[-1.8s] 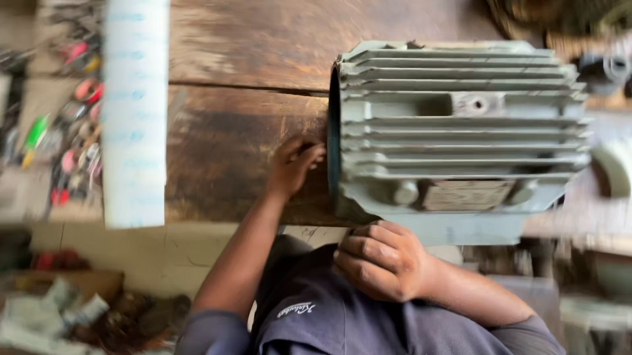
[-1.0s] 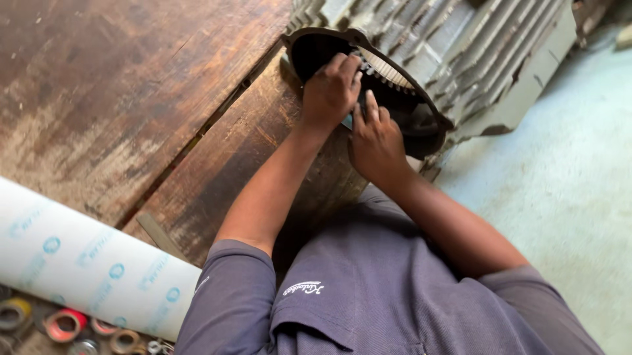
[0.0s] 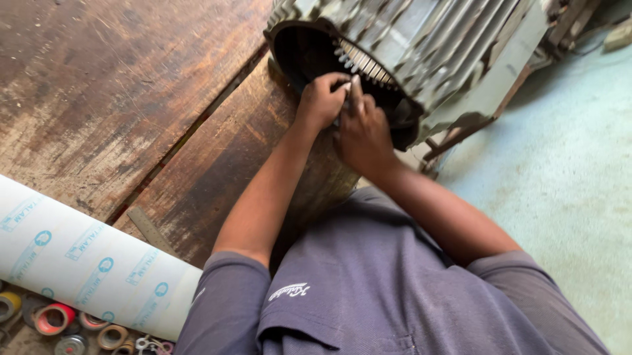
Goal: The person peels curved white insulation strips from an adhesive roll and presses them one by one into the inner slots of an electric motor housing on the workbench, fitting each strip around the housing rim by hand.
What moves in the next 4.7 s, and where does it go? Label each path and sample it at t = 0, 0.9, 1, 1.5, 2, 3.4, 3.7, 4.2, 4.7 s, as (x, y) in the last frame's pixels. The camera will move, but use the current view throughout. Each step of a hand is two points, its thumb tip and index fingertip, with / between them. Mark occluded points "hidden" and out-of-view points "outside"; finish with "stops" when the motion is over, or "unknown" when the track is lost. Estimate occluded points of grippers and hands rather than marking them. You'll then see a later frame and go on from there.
left hand: (347, 81)/(347, 74) (586, 26)/outside outside (506, 1)/outside outside outside outside outside (325, 151)/(308, 149)
right hand: (337, 135)/(344, 101) (581, 22)/(582, 20) outside (359, 48)/(354, 49) (364, 55)/(356, 53) (362, 43)/(356, 44) (363, 45)/(356, 45) (369, 33)/(368, 37) outside

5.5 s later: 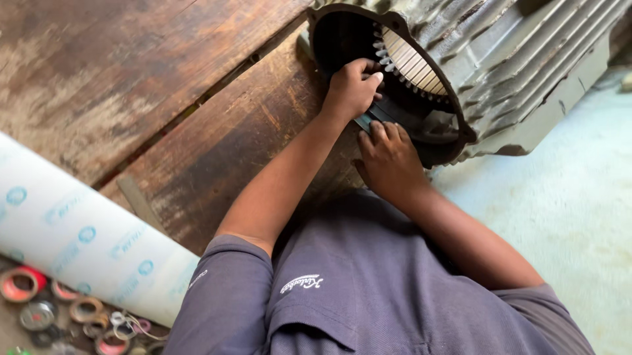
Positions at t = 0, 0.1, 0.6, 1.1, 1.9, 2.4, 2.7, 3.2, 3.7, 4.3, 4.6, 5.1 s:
left hand: (381, 73)/(379, 69) (386, 72)/(385, 74) (391, 67)/(386, 75) (389, 62)/(385, 77) (388, 63)/(386, 77) (383, 80)/(392, 66) (376, 86)/(387, 66) (372, 80)/(386, 66) (373, 76)/(386, 62) (380, 68)/(388, 56) (374, 87)/(377, 80) outside
right hand: (356, 165)/(363, 135) (357, 159)/(366, 132) (354, 150)/(364, 128) (353, 149)/(365, 128) (354, 149)/(365, 131) (353, 149)/(366, 138) (354, 150)/(365, 129) (353, 149)/(363, 130) (365, 123)/(374, 87) (360, 119)/(374, 81) (366, 123)/(375, 83) (601, 158)/(607, 159)

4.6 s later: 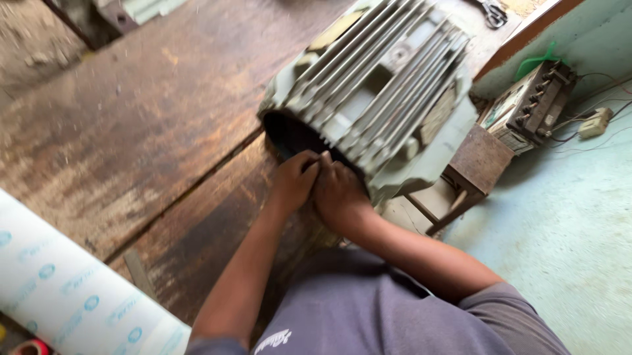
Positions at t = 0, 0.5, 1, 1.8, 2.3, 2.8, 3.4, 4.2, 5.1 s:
white insulation strip: hidden hidden (436, 27) (434, 23) (451, 28) (457, 79) (467, 101) (474, 161) (466, 209)
left hand: (316, 162)/(319, 157) (472, 168)/(469, 158) (507, 117)/(499, 106) (473, 121)/(463, 115) (451, 96)/(443, 96) (441, 82)/(437, 80) (454, 105)/(451, 105) (460, 169)/(456, 164) (443, 220)/(441, 219)
right hand: (321, 190)/(320, 160) (456, 177)/(463, 177) (446, 41)/(453, 27) (445, 24)/(443, 17) (461, 29)/(466, 27) (472, 82)/(473, 58) (478, 110)/(473, 85) (478, 173)/(474, 154) (478, 226)/(475, 210)

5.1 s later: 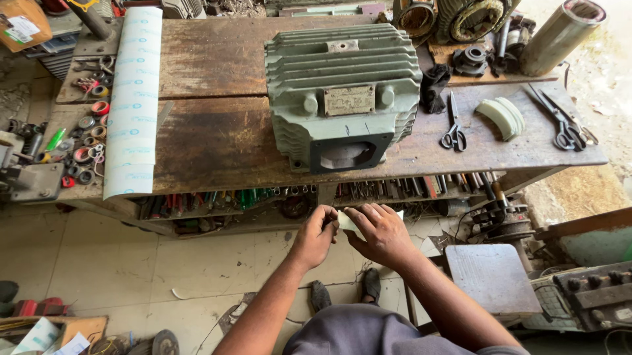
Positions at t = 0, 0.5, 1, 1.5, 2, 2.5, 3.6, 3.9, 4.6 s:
white insulation strip: (355, 220) (355, 218) (352, 224) (352, 224) (352, 221) (356, 202) (387, 163) (392, 165) (397, 173)
left hand: (337, 221)/(337, 219) (335, 215)/(334, 211) (336, 214)/(337, 212) (337, 215)/(336, 212) (332, 215)/(333, 208) (336, 196)/(337, 190) (354, 165)/(358, 163) (363, 164)/(365, 162) (367, 161)/(368, 152)
right hand: (350, 235)/(347, 208) (350, 230)/(347, 203) (345, 236)/(344, 209) (344, 236)/(343, 211) (344, 232)/(343, 207) (348, 211)/(349, 190) (387, 177)/(386, 149) (395, 175)/(396, 146) (408, 183)/(408, 158)

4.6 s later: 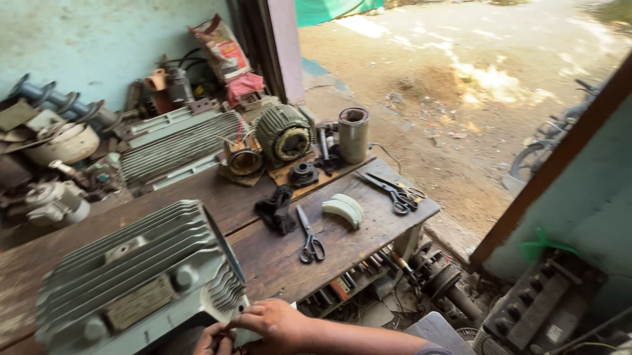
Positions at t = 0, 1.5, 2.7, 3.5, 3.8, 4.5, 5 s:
white insulation strip: (251, 331) (243, 301) (236, 341) outside outside outside outside
left hand: (229, 324)/(226, 315) (219, 309)/(218, 305) outside outside outside outside outside
right hand: (245, 353)/(235, 326) (237, 323)/(225, 299) (252, 310)/(244, 289) outside outside outside outside

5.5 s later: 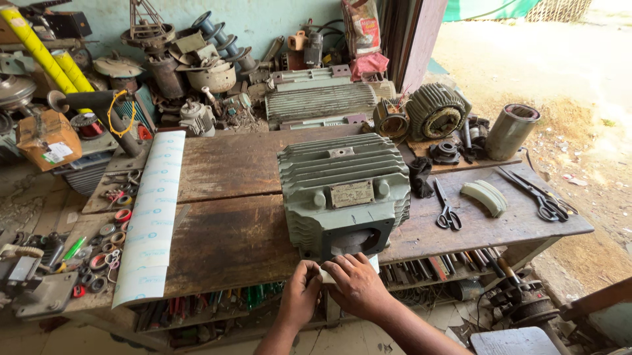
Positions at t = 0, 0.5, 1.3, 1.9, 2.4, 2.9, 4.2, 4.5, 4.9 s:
white insulation strip: (340, 271) (329, 281) (335, 287) (361, 272) (401, 259) (411, 259) (442, 247) (445, 250) (445, 254)
left hand: (319, 276)/(320, 273) (311, 279)/(310, 276) (303, 289)/(302, 285) (340, 271)/(340, 267) (377, 257)/(376, 251) (389, 260)/(390, 257) (422, 248)/(420, 243) (427, 248)/(425, 243) (428, 250)/(428, 243)
right hand: (328, 289)/(326, 265) (317, 298)/(316, 271) outside (356, 290)/(350, 261) (397, 273)/(392, 249) (415, 274)/(409, 249) (438, 258)/(438, 235) (441, 262)/(441, 239) (441, 263)/(440, 242)

